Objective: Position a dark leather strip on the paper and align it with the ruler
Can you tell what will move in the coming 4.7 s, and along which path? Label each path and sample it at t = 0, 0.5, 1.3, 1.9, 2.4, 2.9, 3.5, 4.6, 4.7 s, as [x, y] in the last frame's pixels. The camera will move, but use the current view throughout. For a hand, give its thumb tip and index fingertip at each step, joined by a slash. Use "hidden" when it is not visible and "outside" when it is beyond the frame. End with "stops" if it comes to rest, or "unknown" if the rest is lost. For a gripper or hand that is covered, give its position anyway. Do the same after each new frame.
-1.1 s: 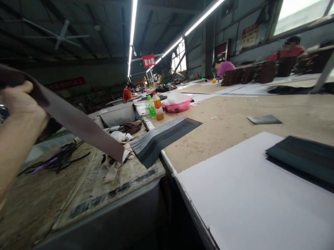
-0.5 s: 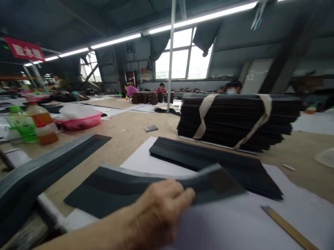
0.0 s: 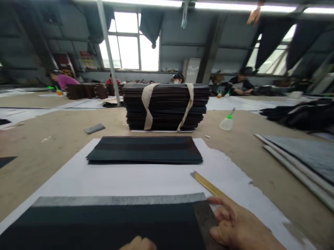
dark leather strip with gray edge: [96, 220] [130, 215] [141, 208] [149, 204] [146, 207] [141, 204] [130, 205] stops

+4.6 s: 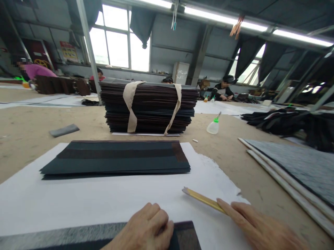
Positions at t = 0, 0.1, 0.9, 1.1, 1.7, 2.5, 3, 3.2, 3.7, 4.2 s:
dark leather strip with gray edge: [86, 242] [84, 248] outside outside outside outside outside outside outside outside
yellow wooden ruler: hidden hidden [205, 219] [203, 220] [188, 218] [172, 216] [157, 216] [152, 216] [146, 217] [128, 218]
left hand: [164, 224]/[175, 226] [167, 230]/[176, 228] [168, 236]/[176, 227] [164, 234]/[175, 223] [131, 230]/[152, 230] [105, 228]/[123, 230] [103, 233]/[121, 232] [104, 233]/[121, 231] [74, 233]/[91, 239] [73, 243]/[90, 238]

